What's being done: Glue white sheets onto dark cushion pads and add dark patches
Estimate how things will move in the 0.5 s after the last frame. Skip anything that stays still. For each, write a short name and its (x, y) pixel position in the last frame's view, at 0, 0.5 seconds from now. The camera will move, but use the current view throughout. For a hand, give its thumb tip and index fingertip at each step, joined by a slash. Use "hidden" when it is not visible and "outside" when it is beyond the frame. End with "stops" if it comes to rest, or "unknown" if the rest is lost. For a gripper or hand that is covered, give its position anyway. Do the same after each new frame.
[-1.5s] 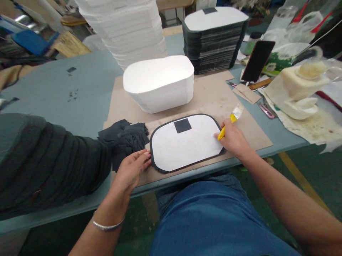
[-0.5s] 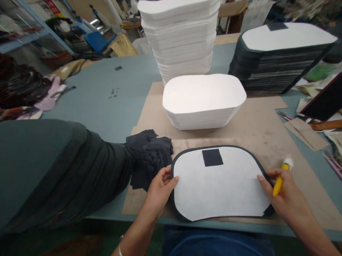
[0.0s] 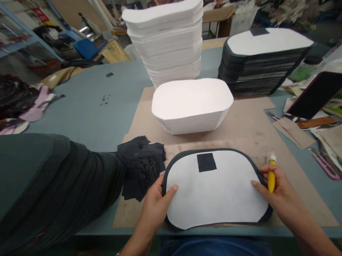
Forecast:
bundle of dark pads with white sheets and patches: (216, 188) (219, 167)
left hand: (178, 183)/(174, 174) (172, 181)/(165, 167)

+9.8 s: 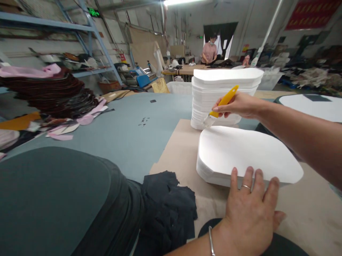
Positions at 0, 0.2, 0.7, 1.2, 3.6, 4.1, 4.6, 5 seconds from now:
yellow glue brush: (222, 105) (232, 109) (297, 119) (266, 158) (294, 158) outside outside outside
white oval sheet: (248, 153) (248, 153) (248, 153) (248, 153) (247, 29) hidden (305, 229) outside
left hand: (284, 212)/(275, 179) (284, 212)/(273, 181) (284, 210)/(273, 182) (241, 122)/(233, 136) outside unknown
right hand: (213, 111)/(215, 111) (225, 117)/(225, 115) (286, 122)/(287, 128) (254, 164)/(250, 163) (281, 175)/(283, 169) outside outside outside

